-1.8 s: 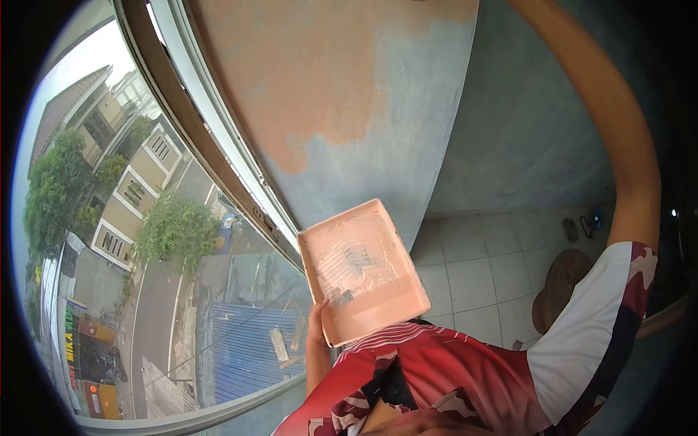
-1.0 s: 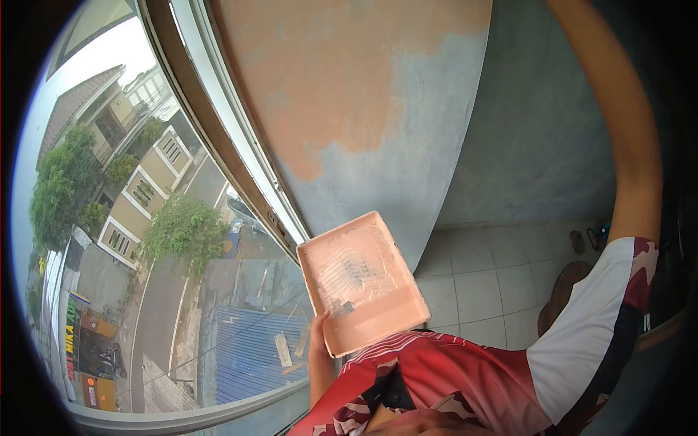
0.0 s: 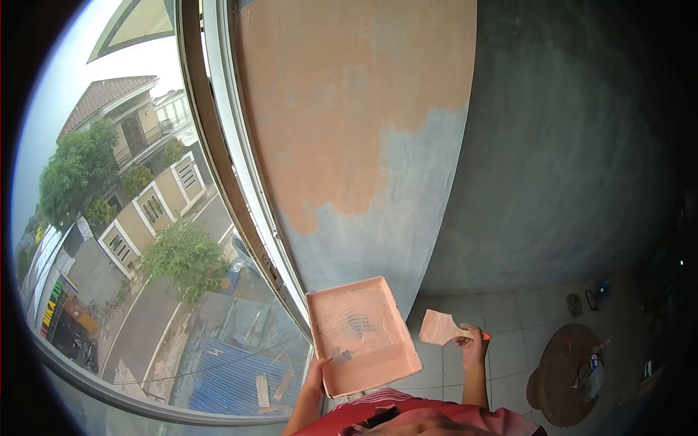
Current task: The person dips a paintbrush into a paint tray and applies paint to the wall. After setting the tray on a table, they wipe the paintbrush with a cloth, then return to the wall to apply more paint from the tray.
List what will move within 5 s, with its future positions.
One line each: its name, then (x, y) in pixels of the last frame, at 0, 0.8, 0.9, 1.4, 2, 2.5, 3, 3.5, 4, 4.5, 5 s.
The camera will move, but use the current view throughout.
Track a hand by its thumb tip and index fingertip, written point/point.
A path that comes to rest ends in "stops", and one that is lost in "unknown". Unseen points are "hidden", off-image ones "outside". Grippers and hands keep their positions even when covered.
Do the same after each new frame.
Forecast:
paintbrush with orange-tipped handle: (449, 330) (384, 344) (387, 339) (387, 338) (390, 343) (404, 263) outside (389, 157) (396, 281) (386, 334) (365, 360)
left hand: (329, 358)/(331, 351) (338, 349)/(346, 346) (338, 350)/(344, 346) (335, 349)/(341, 344) (319, 345)/(327, 341) (320, 346)/(330, 342) stops
right hand: (475, 328)/(465, 326) (392, 349)/(387, 344) (394, 343)/(390, 339) (402, 332)/(397, 332) (414, 338)/(406, 339) (436, 259)/(424, 259) (387, 0)/outside (393, 178)/(397, 173) (425, 262)/(413, 268) (401, 327)/(395, 326) (373, 372)/(375, 368)

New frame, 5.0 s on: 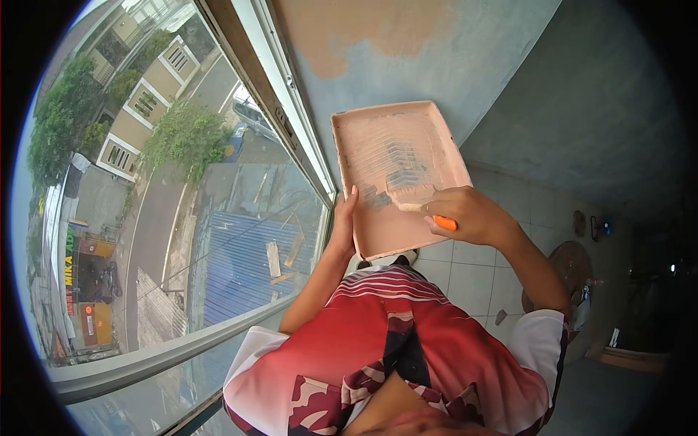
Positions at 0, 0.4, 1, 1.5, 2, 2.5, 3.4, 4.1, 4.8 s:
peach paint tray: (399, 178) (400, 177) (406, 178) (404, 177) (406, 180) (409, 184) (418, 210) (392, 178) (394, 178)
paintbrush with orange-tipped handle: (420, 204) (416, 204) (504, 169) (467, 178) (481, 156) (505, 166) (464, 224) (506, 36) (527, 13)
left hand: (354, 189)/(365, 186) (352, 182)/(365, 184) (352, 184)/(366, 187) (346, 185)/(361, 187) (349, 186)/(366, 192) (358, 198)/(369, 196) (376, 233)/(387, 227) (349, 196)/(358, 194) (348, 194)/(358, 194)
right hand: (431, 222)/(432, 217) (431, 226)/(430, 219) (557, 174)/(534, 166) (506, 176)/(489, 173) (526, 171)/(507, 160) (549, 182)/(530, 171) (493, 231)/(484, 237) (495, 61)/(498, 61) (515, 35)/(523, 37)

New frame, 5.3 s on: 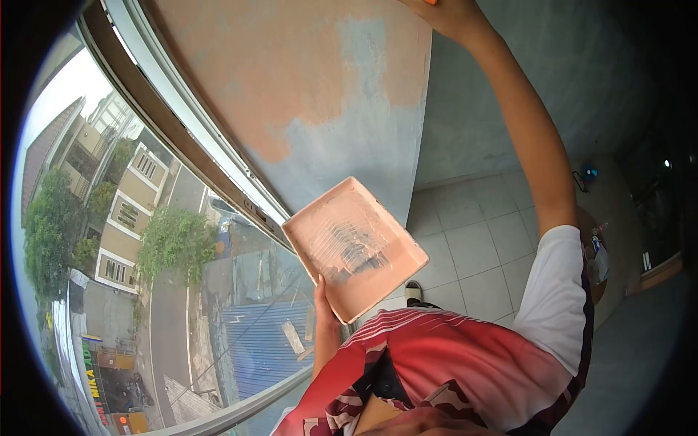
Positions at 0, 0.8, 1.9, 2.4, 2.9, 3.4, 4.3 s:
paintbrush with orange-tipped handle: (430, 2) hidden hidden (358, 109) outside (358, 16) (375, 76)

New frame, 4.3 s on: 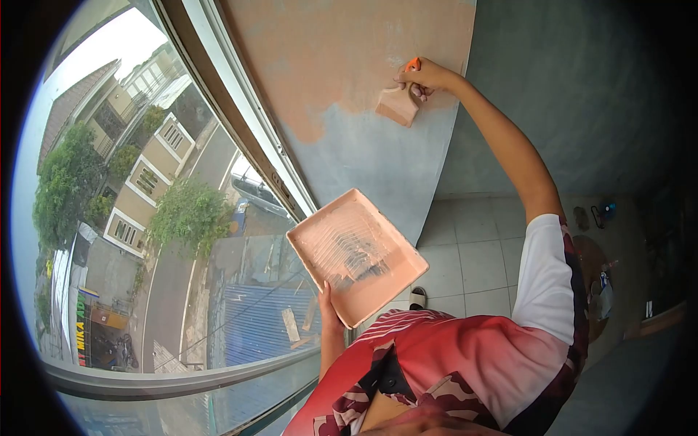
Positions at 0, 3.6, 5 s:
paintbrush with orange-tipped handle: (402, 96) outside hidden
right hand: (396, 78)/(407, 87) (442, 10)/(448, 7) unknown

